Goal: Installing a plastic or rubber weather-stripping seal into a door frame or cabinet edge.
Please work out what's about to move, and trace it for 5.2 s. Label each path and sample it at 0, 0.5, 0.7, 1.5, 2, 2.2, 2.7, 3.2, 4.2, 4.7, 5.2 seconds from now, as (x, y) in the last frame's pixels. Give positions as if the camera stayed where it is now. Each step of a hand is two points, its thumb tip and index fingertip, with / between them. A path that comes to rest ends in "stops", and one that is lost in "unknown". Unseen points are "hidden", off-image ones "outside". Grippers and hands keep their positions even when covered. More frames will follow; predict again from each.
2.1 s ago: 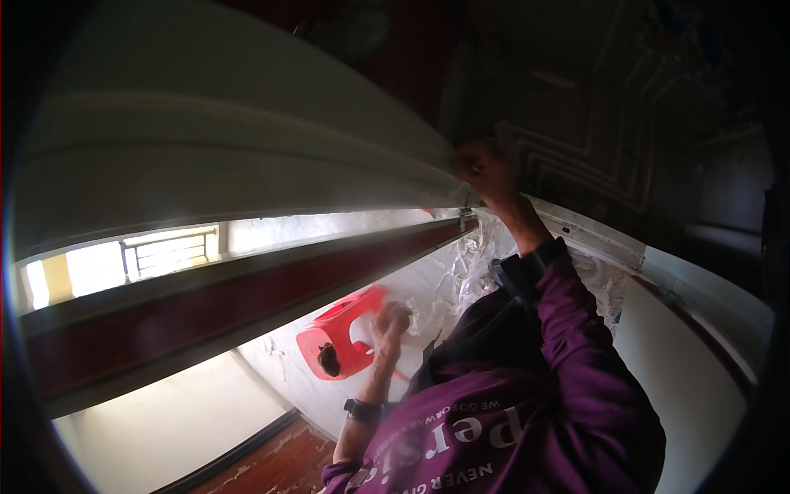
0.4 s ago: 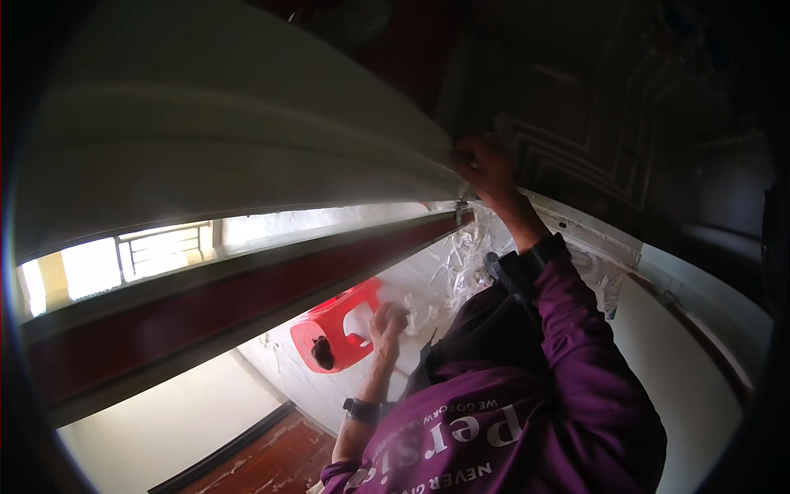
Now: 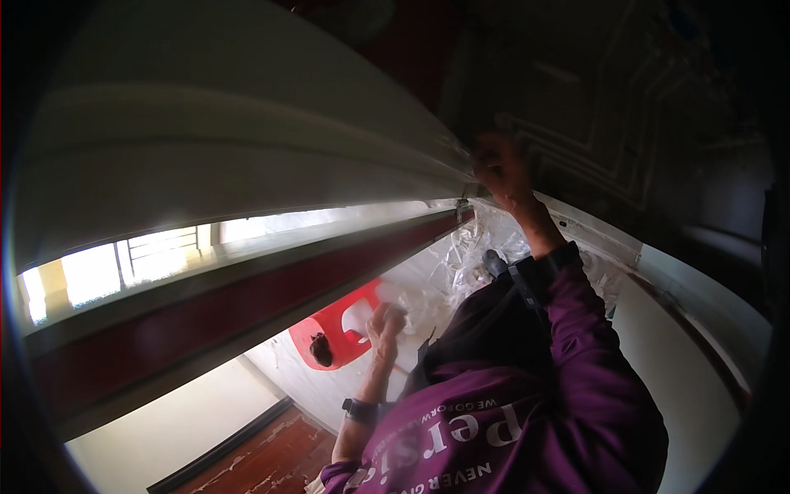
left hand: (395, 314)/(399, 313) (396, 313)/(402, 311) (394, 314)/(400, 312) (391, 315)/(398, 313) (396, 315)/(404, 314) (395, 314)/(402, 314) (394, 315)/(401, 311) (393, 319)/(399, 315) (391, 319)/(395, 323) (415, 324)/(418, 322) (377, 337)/(377, 336)
right hand: (477, 160)/(479, 146) (464, 158)/(463, 147) (477, 160)/(480, 140) (462, 155)/(464, 146) (466, 156)/(467, 140) (468, 157)/(467, 144) (464, 160)/(466, 150) (468, 164)/(470, 151) (466, 165)/(469, 157) (445, 210)/(442, 208) (433, 177)/(430, 198)

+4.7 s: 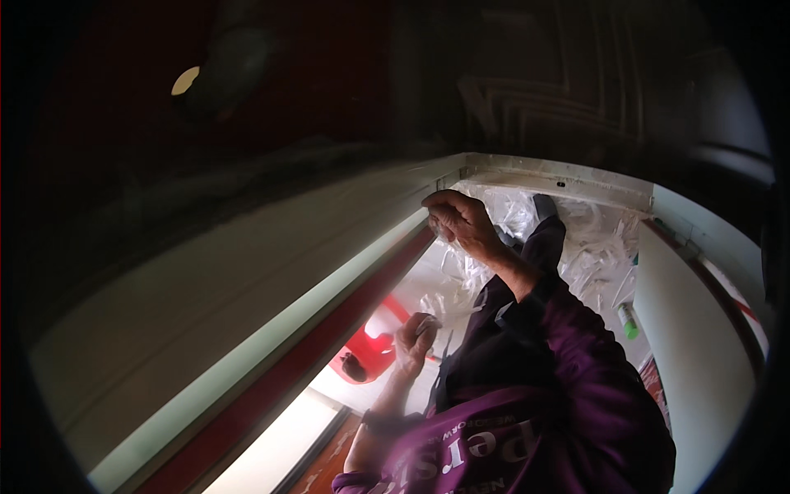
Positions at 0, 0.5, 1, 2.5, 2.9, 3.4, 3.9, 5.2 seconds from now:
crumpled clear plastic film wad: (427, 324) (402, 333) (356, 364) (376, 371) (374, 356) (374, 355) (373, 364) (370, 375)
left hand: (432, 328)/(435, 324) (398, 349)/(399, 347) (337, 374)/(343, 376) (303, 313)/(318, 320) (308, 296)/(322, 306) (319, 297)/(332, 308) (323, 308)/(335, 319) (324, 324)/(334, 339)
right hand: (433, 210)/(429, 209) (413, 179)/(416, 202) (405, 188)/(407, 193) (455, 157)/(455, 176) (456, 166)/(457, 168) (458, 144)/(454, 142) (445, 97)/(439, 99) (418, 165)/(420, 167)

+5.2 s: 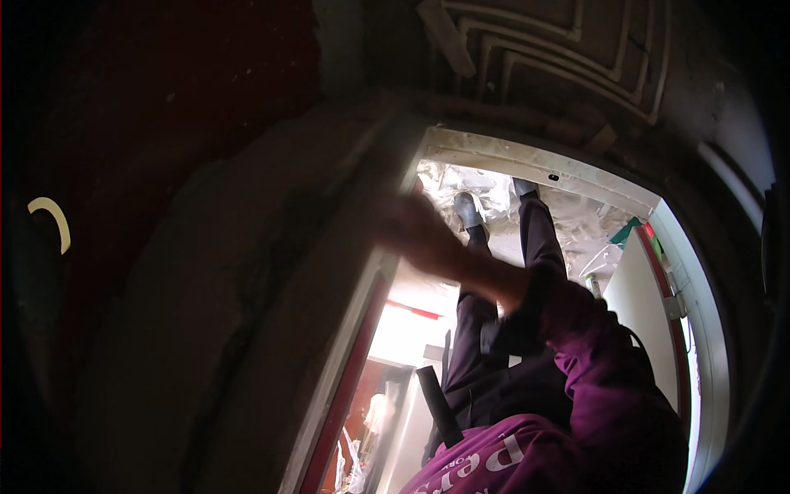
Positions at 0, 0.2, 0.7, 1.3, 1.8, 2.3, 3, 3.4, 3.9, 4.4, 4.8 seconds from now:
clear protective film strip: hidden (318, 406) (343, 445) (291, 400) (304, 367) outside (362, 478) outside (378, 487) (364, 390) (391, 383)
crumpled clear plastic film wad: (351, 459) (354, 460) (353, 463) (343, 471) (345, 477) outside (378, 486) outside (385, 464) (357, 402) hidden
left hand: (293, 418)/(306, 425) (294, 419)/(308, 426) (297, 456)/(312, 463) (304, 477)/(318, 487) outside/(337, 471) outside (383, 487)/(390, 487) outside (392, 477)/(372, 450) (360, 409)/(360, 407) (377, 409)/(378, 401)
right hand: (364, 236)/(369, 228) (326, 423)/(339, 402) outside (508, 162)/(509, 150) (521, 163)/(519, 156) outside (273, 467)/(292, 460) outside outside (390, 447)/(386, 423) (327, 465)/(320, 456)

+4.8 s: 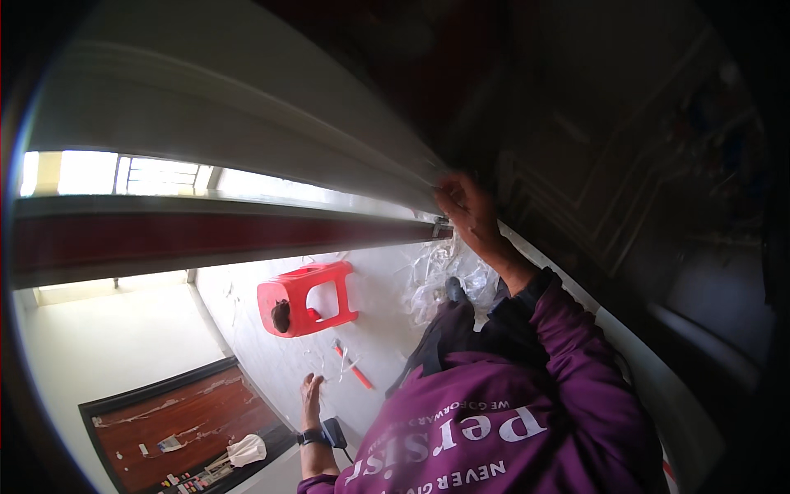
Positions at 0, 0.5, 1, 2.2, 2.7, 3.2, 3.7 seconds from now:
left hand: (311, 378)/(313, 376) (299, 374)/(300, 371) (302, 330)/(305, 328) (324, 328)/(327, 329) (326, 329)/(330, 329) (330, 327)/(334, 328) (333, 328)/(337, 330)
right hand: (437, 197)/(442, 188) (427, 169)/(430, 155) (434, 179)/(439, 161) (427, 171)/(432, 155) (436, 174)/(440, 156) (432, 171)/(433, 157) (440, 173)/(444, 155)

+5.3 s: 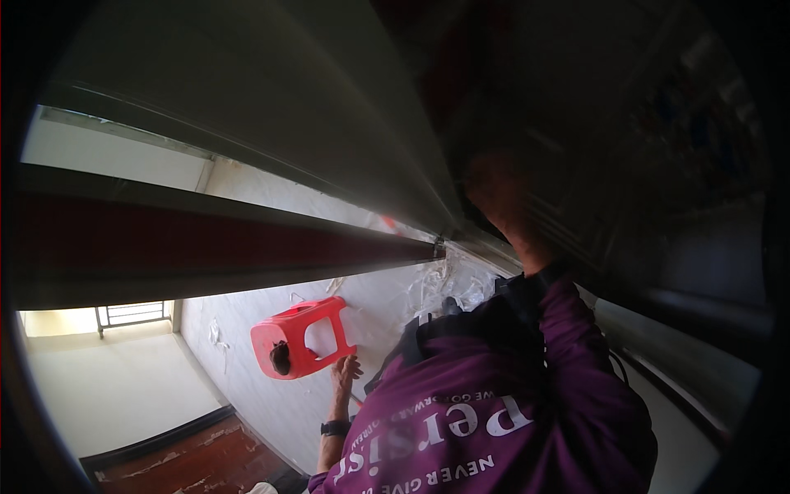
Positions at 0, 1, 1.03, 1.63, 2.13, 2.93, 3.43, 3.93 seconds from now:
left hand: (350, 356)/(356, 358) (348, 348)/(356, 350) (349, 348)/(356, 351) (351, 348)/(359, 350) (354, 352)/(362, 355) (359, 350)/(367, 352) (364, 350)/(370, 353) (371, 353)/(380, 356)
right hand: (471, 183)/(472, 169) (462, 176)/(466, 163) (464, 175)/(469, 161) (450, 185)/(451, 170) (454, 189)/(456, 167) (455, 185)/(457, 172) (467, 183)/(464, 180) (445, 173)/(444, 173)

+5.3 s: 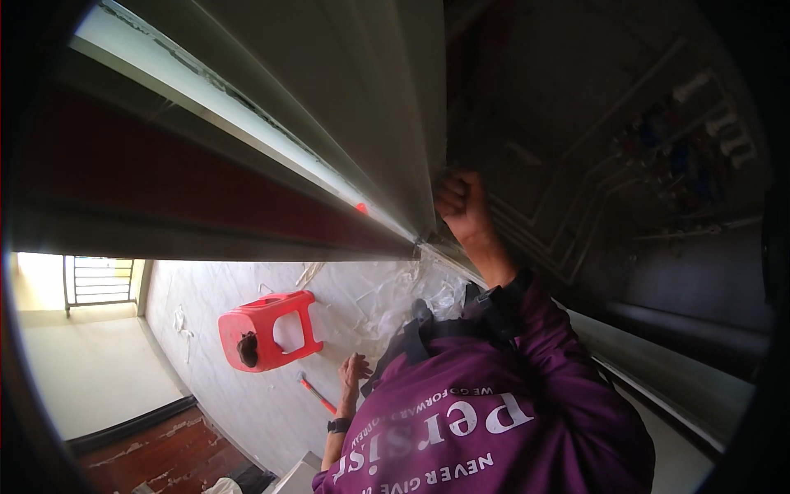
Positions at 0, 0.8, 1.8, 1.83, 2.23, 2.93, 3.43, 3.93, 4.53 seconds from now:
right hand: (460, 171)/(465, 185) (457, 170)/(456, 183) (456, 172)/(454, 166) (457, 171)/(455, 164) (473, 170)/(469, 159) (442, 178)/(446, 181) (437, 184)/(437, 173) (469, 170)/(478, 181) (438, 187)/(443, 170)

